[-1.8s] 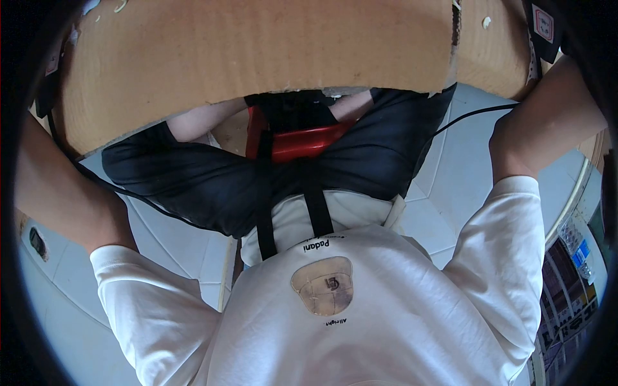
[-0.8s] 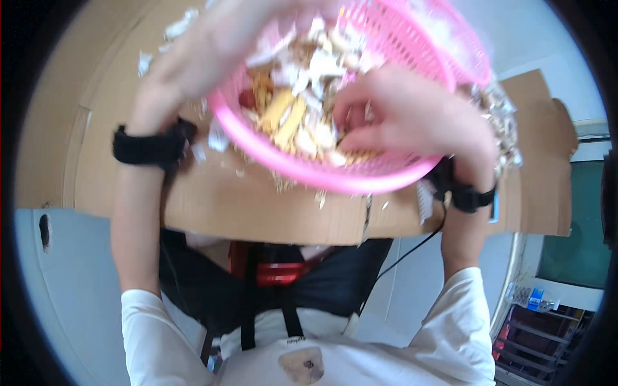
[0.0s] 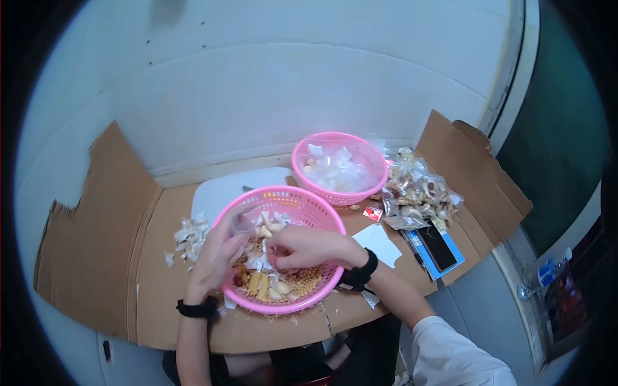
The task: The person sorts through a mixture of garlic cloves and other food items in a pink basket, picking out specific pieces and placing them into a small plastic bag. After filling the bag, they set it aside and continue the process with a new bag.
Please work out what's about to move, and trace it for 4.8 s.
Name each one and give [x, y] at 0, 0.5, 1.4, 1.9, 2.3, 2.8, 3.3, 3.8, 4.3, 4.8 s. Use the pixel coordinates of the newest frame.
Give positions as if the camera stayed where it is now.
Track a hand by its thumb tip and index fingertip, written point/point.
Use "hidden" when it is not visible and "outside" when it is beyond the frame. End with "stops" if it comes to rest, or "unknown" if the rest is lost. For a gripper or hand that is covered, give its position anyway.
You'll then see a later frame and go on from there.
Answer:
small clear plastic bag: [241, 226] [243, 228] [249, 240] [250, 237] [250, 246] [248, 238] [242, 230] [244, 230] [238, 228] [248, 240]
left hand: [247, 235]/[250, 205] [244, 230]/[250, 209] [267, 256]/[261, 213] [264, 249]/[258, 214] [269, 260]/[263, 219] [265, 249]/[257, 217] [255, 235]/[253, 211] [256, 236]/[254, 212] [249, 225]/[248, 207] [268, 252]/[260, 216]
right hand: [277, 263]/[278, 261] [273, 254]/[264, 249] [270, 231]/[267, 223] [269, 232]/[265, 225] [266, 236]/[258, 229] [278, 207]/[276, 210] [283, 275]/[286, 269] [294, 281]/[294, 279] [266, 244]/[274, 243] [265, 235]/[267, 228]

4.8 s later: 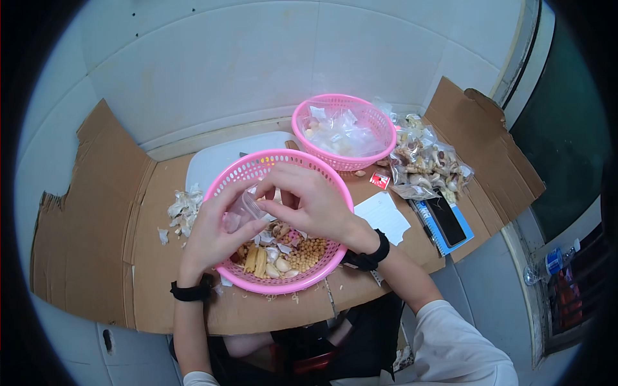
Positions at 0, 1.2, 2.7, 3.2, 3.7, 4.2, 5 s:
small clear plastic bag: [242, 211] [235, 195] [235, 195] [236, 196] [235, 196] [236, 195] [241, 213]
left hand: [264, 224]/[255, 183] [243, 197]/[242, 173] [247, 200]/[244, 176] [247, 200]/[246, 177] [247, 200]/[246, 178] [246, 198]/[247, 177] [264, 225]/[258, 188]
right hand: [260, 205]/[263, 196] [266, 195]/[273, 199] [292, 263]/[289, 254] [297, 260]/[294, 259] [285, 257]/[289, 252] [265, 187]/[275, 192] [260, 208]/[259, 198]

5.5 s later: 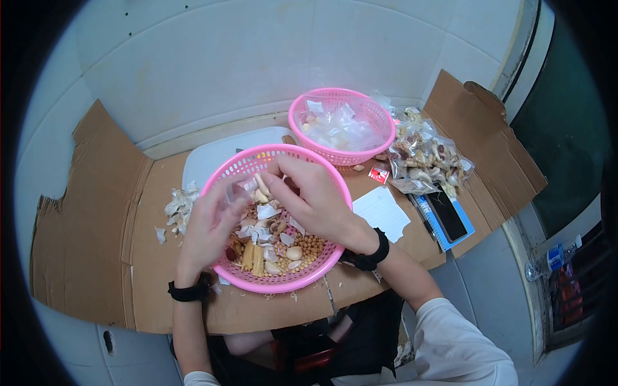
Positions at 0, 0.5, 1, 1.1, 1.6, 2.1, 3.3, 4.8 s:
left hand: [246, 201]/[249, 180] [227, 188]/[240, 173] stops
right hand: [264, 182]/[272, 190] [278, 253]/[278, 244] [289, 256]/[286, 251] [290, 258]/[287, 252] [284, 259]/[281, 246] [289, 255]/[285, 248] [289, 249]/[288, 248] [279, 250]/[281, 241]

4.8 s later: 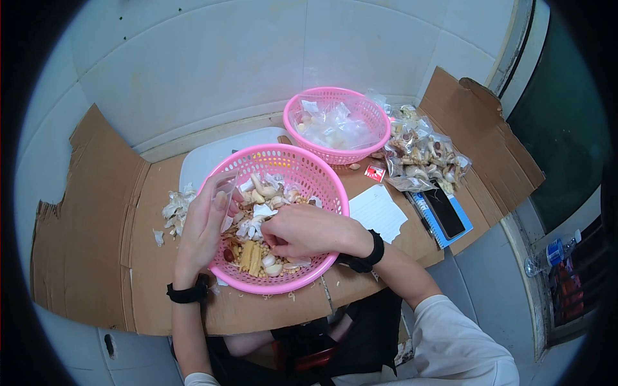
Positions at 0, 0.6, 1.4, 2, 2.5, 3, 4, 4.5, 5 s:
small clear plastic bag: [224, 195] [224, 195] [232, 194] [234, 212] [236, 192] [227, 195] stops
left hand: [223, 190]/[236, 175] [223, 189]/[237, 175] [239, 202]/[241, 179] [251, 226]/[246, 186] [234, 199]/[241, 181] [222, 191]/[238, 178] stops
right hand: [276, 250]/[278, 241] [272, 249]/[278, 242] [257, 187]/[263, 183] [253, 202]/[250, 193] [261, 193]/[266, 198] [276, 251]/[279, 246] [273, 241]/[271, 238] [272, 241]/[269, 234] [287, 249]/[284, 246]

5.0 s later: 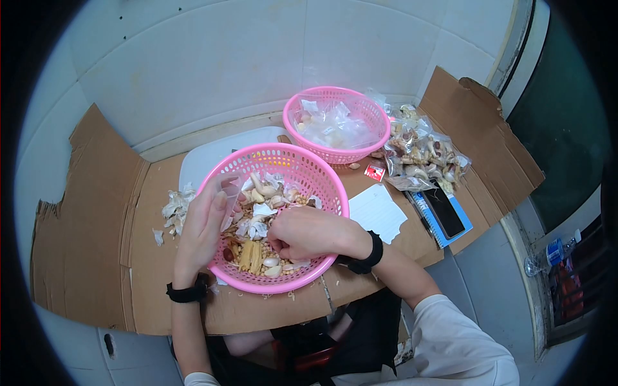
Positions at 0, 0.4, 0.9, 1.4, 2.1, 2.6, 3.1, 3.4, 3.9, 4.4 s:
small clear plastic bag: [228, 193] [228, 193] [229, 192] [233, 198] [233, 207] [235, 196] [229, 190] stops
left hand: [223, 190]/[238, 179] [224, 191]/[238, 178] [224, 191]/[236, 176] [242, 208]/[243, 181] [250, 217]/[245, 180] [241, 204]/[241, 181] [227, 191]/[237, 178] stops
right hand: [286, 248]/[284, 245] [284, 246]/[283, 246] [259, 220]/[258, 212] [256, 195]/[257, 184] [256, 200]/[251, 189] [257, 190]/[257, 186] [281, 248]/[282, 246] [282, 248]/[284, 246] [275, 246]/[272, 240] [284, 249]/[283, 244]

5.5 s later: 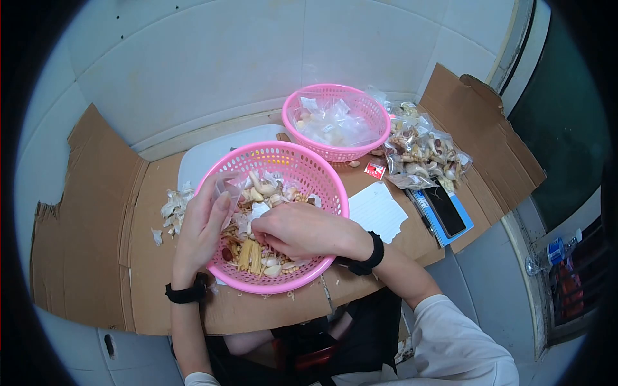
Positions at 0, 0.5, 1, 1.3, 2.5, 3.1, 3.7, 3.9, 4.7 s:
slender pale garlic clove: hidden hidden hidden hidden [257, 202] [253, 174] [244, 189] [237, 190] hidden
left hand: [227, 191]/[237, 176] [229, 193]/[235, 177] [239, 200]/[240, 178] stops
right hand: [267, 238]/[268, 236] [251, 221]/[247, 211] [262, 203]/[235, 182] [262, 203]/[234, 183] [257, 211]/[260, 203] [259, 181]/[256, 172] [254, 194]/[251, 180] [256, 191]/[253, 177] [286, 219]/[280, 208]

